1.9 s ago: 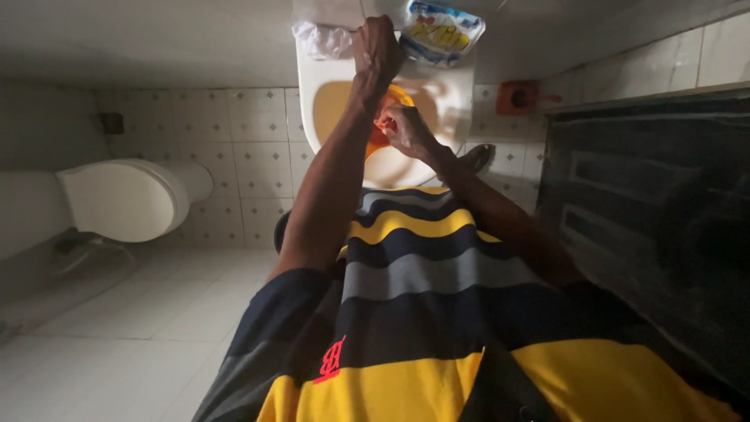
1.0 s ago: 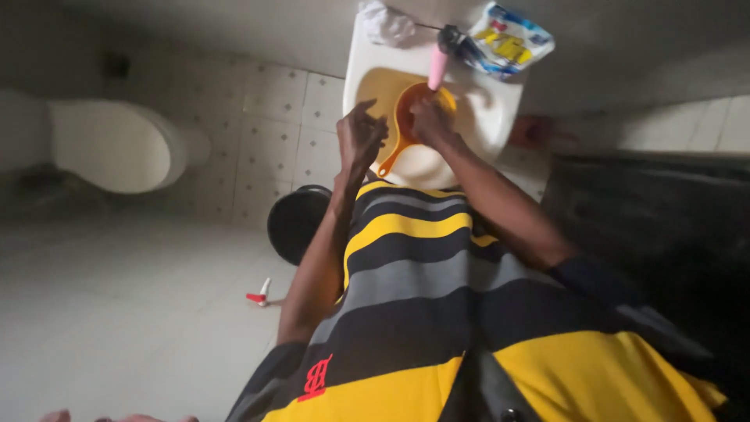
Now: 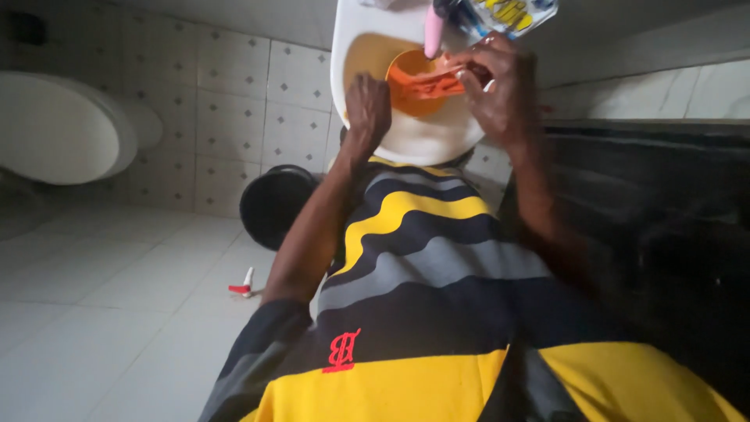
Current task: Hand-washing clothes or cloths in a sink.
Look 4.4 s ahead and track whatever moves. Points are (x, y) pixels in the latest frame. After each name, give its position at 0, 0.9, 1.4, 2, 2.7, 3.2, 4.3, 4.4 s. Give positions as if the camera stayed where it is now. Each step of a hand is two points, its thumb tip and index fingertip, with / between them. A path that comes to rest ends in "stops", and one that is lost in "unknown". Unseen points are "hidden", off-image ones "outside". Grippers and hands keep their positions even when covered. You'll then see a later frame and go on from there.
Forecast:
orange cloth: (431, 83) (395, 93) (432, 94) (434, 73) (396, 96) (422, 83) (445, 57) (457, 52)
left hand: (378, 98)/(379, 95) (376, 114)/(381, 97) (406, 74)/(406, 73) (371, 52)/(384, 48) (399, 86)/(412, 89) (363, 42)/(373, 61) (377, 42)/(384, 42) (395, 46)/(402, 37)
right hand: (462, 69)/(455, 60) (392, 96)/(391, 97) (463, 93)/(465, 86) (493, 66)/(498, 51) (414, 66)/(418, 81) (471, 54)/(474, 67) (495, 67)/(505, 50) (496, 66)/(510, 39)

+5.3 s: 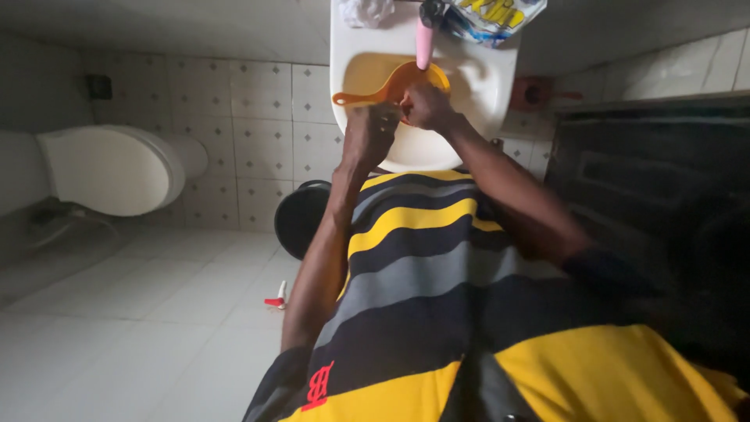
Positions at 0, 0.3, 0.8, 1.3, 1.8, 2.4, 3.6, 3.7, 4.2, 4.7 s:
orange cloth: (405, 96) (399, 96) (406, 102) (385, 124) (378, 114) (398, 113) (413, 88) (410, 86) (396, 81) (394, 90)
left hand: (393, 116)/(399, 110) (378, 133)/(382, 129) (403, 132)/(402, 138) (405, 120)/(413, 124) (374, 98)/(385, 97) (400, 123)/(402, 125) (393, 51)/(403, 85) (407, 58)/(417, 87) (380, 59)/(396, 69) (398, 85)/(400, 62)
right hand: (403, 117)/(408, 117) (405, 102)/(408, 93) (415, 106)/(416, 99) (364, 148)/(373, 145) (364, 121)/(376, 128) (408, 92)/(405, 110) (425, 77)/(430, 71) (426, 67)/(423, 68) (423, 45)/(423, 58) (386, 70)/(394, 72)

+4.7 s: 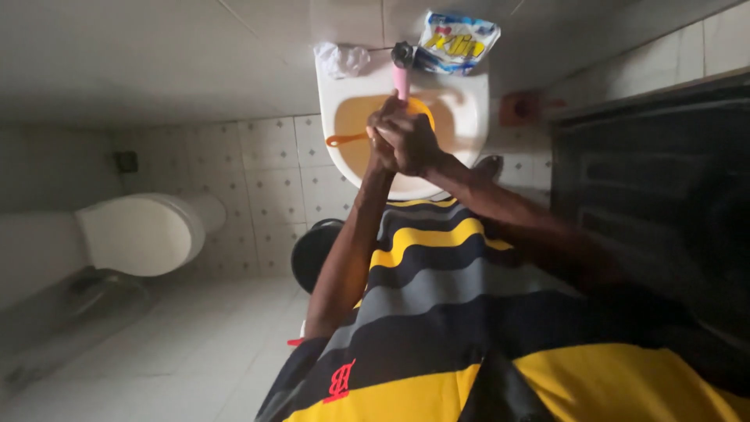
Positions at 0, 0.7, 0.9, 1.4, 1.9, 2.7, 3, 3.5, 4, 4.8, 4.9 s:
orange cloth: (395, 117) (404, 118) (395, 114) (410, 119) (396, 109) (411, 102) (435, 106) (402, 127) (391, 126) (414, 104) (421, 100)
left hand: (398, 112)/(398, 92) (369, 91)/(384, 105) (403, 112)/(399, 93) (380, 92)/(399, 99) (333, 98)/(343, 107) (341, 92)/(338, 95) (421, 85)/(417, 82) (372, 111)/(371, 104) (359, 139)/(355, 125) (375, 113)/(369, 102) (373, 115)/(366, 103)
right hand: (386, 101)/(393, 102) (419, 76)/(418, 91) (375, 121)/(376, 117) (417, 80)/(423, 93) (454, 87)/(456, 81) (491, 73)/(503, 69) (444, 93)/(453, 56) (417, 124)/(415, 130) (390, 127)/(389, 123) (499, 76)/(445, 35) (525, 74)/(474, 60)

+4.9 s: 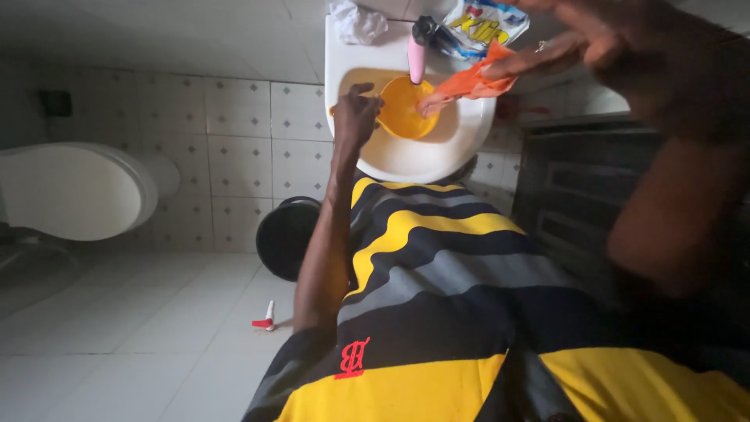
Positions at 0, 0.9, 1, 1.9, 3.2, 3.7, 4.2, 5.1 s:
orange cloth: (471, 80) (382, 113) (384, 111) (434, 72) (372, 110) (390, 120) (394, 107) (395, 107)
left hand: (376, 96)/(370, 84) (359, 134)/(354, 117) (361, 132)/(359, 118) (363, 101)/(373, 108) (381, 110)/(386, 110) (370, 103)/(381, 101) (370, 112)/(372, 96) (374, 117)/(378, 124)
right hand: (584, 68)/(542, 45) (387, 117)/(389, 114) (392, 115)/(392, 113) (516, 65)/(506, 44) (360, 114)/(365, 104) (395, 118)/(402, 123) (412, 89)/(412, 90) (411, 77)/(418, 76)

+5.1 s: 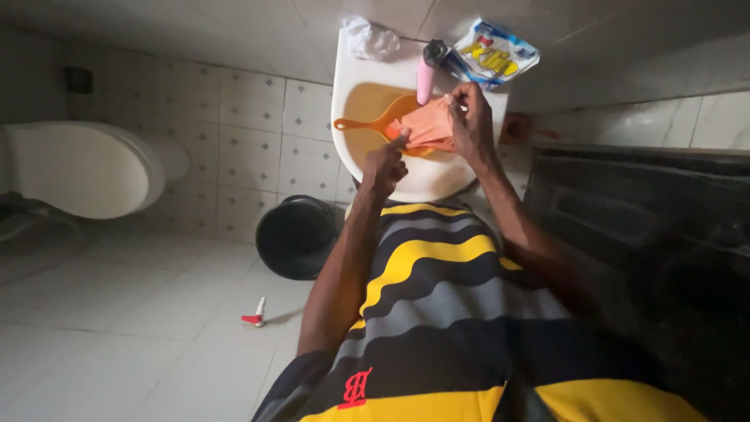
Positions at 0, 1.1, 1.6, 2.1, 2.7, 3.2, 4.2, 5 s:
orange cloth: (427, 124) (425, 103) (443, 101) (439, 106) (440, 110) (389, 123) (409, 150) (414, 162)
left hand: (403, 132)/(406, 139) (436, 105)/(428, 99) (416, 106)/(415, 100) (386, 84)/(390, 76) (426, 96)/(430, 87) (371, 129)/(372, 115) (395, 141)/(404, 136) (410, 133)/(406, 128)
right hand: (447, 97)/(454, 96) (463, 92)/(454, 92) (452, 112)/(455, 92) (471, 118)/(476, 102) (431, 114)/(437, 80) (387, 130)/(391, 126) (415, 144)/(416, 133) (398, 145)/(393, 134)

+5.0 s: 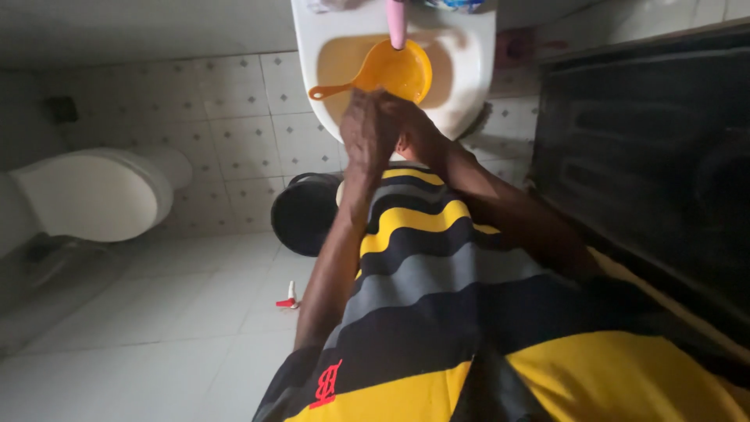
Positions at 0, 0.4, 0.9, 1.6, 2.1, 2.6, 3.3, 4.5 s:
orange cloth: (396, 135) (440, 118) (496, 39) (400, 135) (417, 125) (413, 100) (399, 80) (431, 84)
left hand: (387, 104)/(381, 99) (388, 112)/(377, 93) (430, 101)/(426, 90) (385, 74)/(383, 66) (384, 76)/(383, 71) (386, 79)/(408, 90) (383, 93)/(382, 79) (380, 102)/(379, 87)
right hand: (374, 123)/(366, 111) (438, 101)/(432, 105) (493, 17)/(490, 28) (395, 96)/(398, 112) (401, 93)/(401, 116) (409, 79)/(407, 96) (434, 45)/(418, 44) (416, 52)/(418, 59)

